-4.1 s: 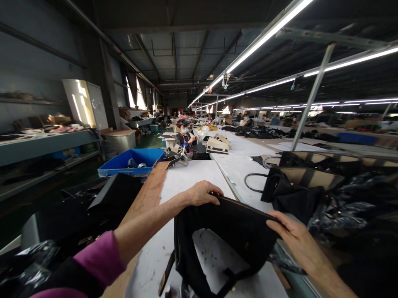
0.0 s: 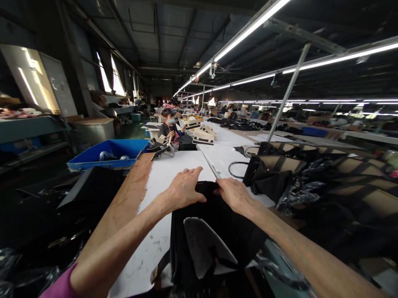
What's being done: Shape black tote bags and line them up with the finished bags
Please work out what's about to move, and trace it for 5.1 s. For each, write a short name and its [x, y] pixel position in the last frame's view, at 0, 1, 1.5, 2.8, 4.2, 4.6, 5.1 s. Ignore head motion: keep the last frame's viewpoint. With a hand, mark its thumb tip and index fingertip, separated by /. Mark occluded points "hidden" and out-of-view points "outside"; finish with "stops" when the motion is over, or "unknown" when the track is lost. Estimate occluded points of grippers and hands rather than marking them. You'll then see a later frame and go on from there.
black tote bag with wrapped handles: [211, 233] [228, 244] [230, 243] [234, 241] [217, 237] stops
left hand: [204, 199]/[203, 171] [214, 191]/[214, 189] [214, 189]/[212, 192] [188, 210]/[192, 202] [193, 210]/[195, 203] [194, 210]/[195, 204] [191, 207]/[192, 203]
right hand: [218, 190]/[220, 190] [225, 195]/[227, 190] [224, 190]/[226, 192] [249, 199]/[249, 202] [210, 194]/[204, 190] [210, 194]/[205, 192] [212, 202]/[210, 208]

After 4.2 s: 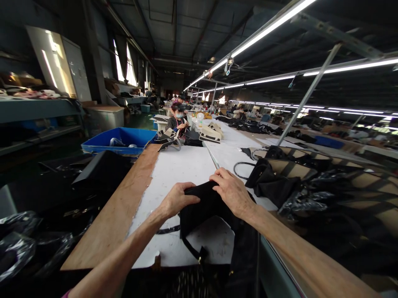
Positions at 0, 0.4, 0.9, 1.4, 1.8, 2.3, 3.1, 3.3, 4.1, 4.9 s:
black tote bag with wrapped handles: [219, 228] [218, 228] [219, 227] [223, 226] [224, 226] [225, 226] [225, 227] [227, 226] [227, 237] [225, 240]
left hand: [199, 200]/[200, 194] [199, 200]/[200, 195] [196, 197]/[197, 194] [203, 198]/[199, 190] [202, 193]/[201, 191] [202, 193]/[203, 194] [221, 198]/[213, 186] [220, 191]/[219, 189] [205, 205]/[215, 203] [206, 207]/[212, 203]
right hand: [216, 187]/[210, 183] [216, 188]/[210, 185] [217, 195]/[215, 201] [217, 189]/[217, 194] [219, 185]/[220, 190] [218, 185]/[219, 188] [220, 183]/[215, 185] [229, 188]/[225, 171] [243, 197]/[245, 199] [227, 180]/[224, 187]

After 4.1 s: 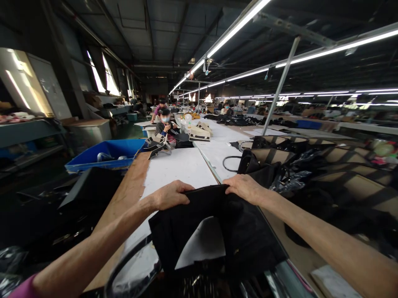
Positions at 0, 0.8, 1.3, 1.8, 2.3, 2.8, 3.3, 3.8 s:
black tote bag with wrapped handles: [215, 230] [211, 233] [212, 236] [210, 232] [209, 232] [210, 237] [214, 237] [217, 237]
left hand: [189, 204]/[200, 200] [191, 206]/[197, 202] [191, 207]/[201, 201] [190, 204]/[199, 199] [192, 201]/[199, 201] [202, 195]/[200, 197] [207, 190]/[205, 196] [214, 186]/[211, 191]
right hand: [228, 190]/[230, 191] [209, 177]/[208, 184] [210, 172]/[208, 183] [209, 198]/[205, 193] [209, 193]/[206, 194] [207, 188]/[204, 191] [218, 192]/[220, 196] [217, 190]/[220, 193]

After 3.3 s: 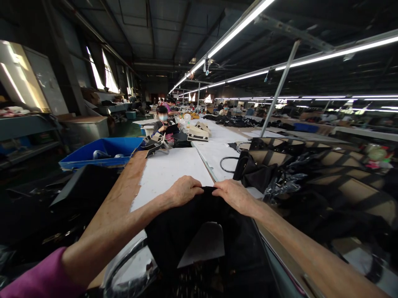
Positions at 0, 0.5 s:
left hand: [202, 190]/[200, 197] [210, 186]/[207, 192]

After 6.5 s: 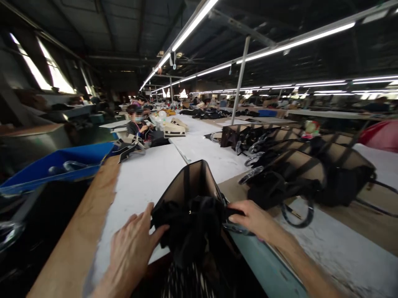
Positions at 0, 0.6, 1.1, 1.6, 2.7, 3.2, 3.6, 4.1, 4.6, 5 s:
black tote bag with tan interior: [192, 211] [193, 210] [186, 211] [184, 212] [186, 213] [182, 214] [187, 213] [184, 214] [193, 208] [196, 208]
left hand: [158, 223]/[150, 207] [162, 222]/[161, 206] [160, 233]/[158, 220] [163, 237]/[157, 222] [186, 180]/[190, 170] [191, 178]/[189, 171] [188, 175]/[187, 166] [186, 181]/[186, 181] [186, 172]/[185, 171] [188, 173]/[195, 165]
right hand: [233, 216]/[229, 217] [192, 238]/[186, 238] unknown

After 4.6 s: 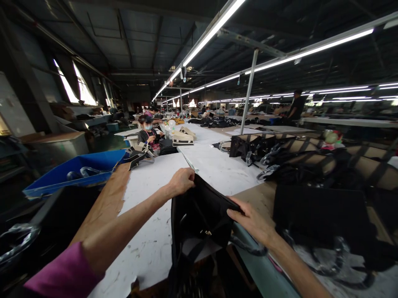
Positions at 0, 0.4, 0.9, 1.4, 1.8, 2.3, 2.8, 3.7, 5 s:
left hand: [193, 184]/[193, 184] [196, 186]/[203, 177] [193, 183]/[199, 178] [196, 180]/[200, 178] [196, 180]/[199, 179] [196, 180]/[198, 180] [193, 183]/[195, 181] [191, 183]/[195, 182] [185, 177]/[185, 169]
right hand: [229, 211]/[220, 197] [232, 208]/[222, 196] [230, 208]/[222, 196] [231, 206]/[224, 196] [232, 203]/[227, 196] [227, 200]/[225, 198] [223, 199]/[222, 202] [206, 186]/[210, 192] [190, 180]/[187, 181]

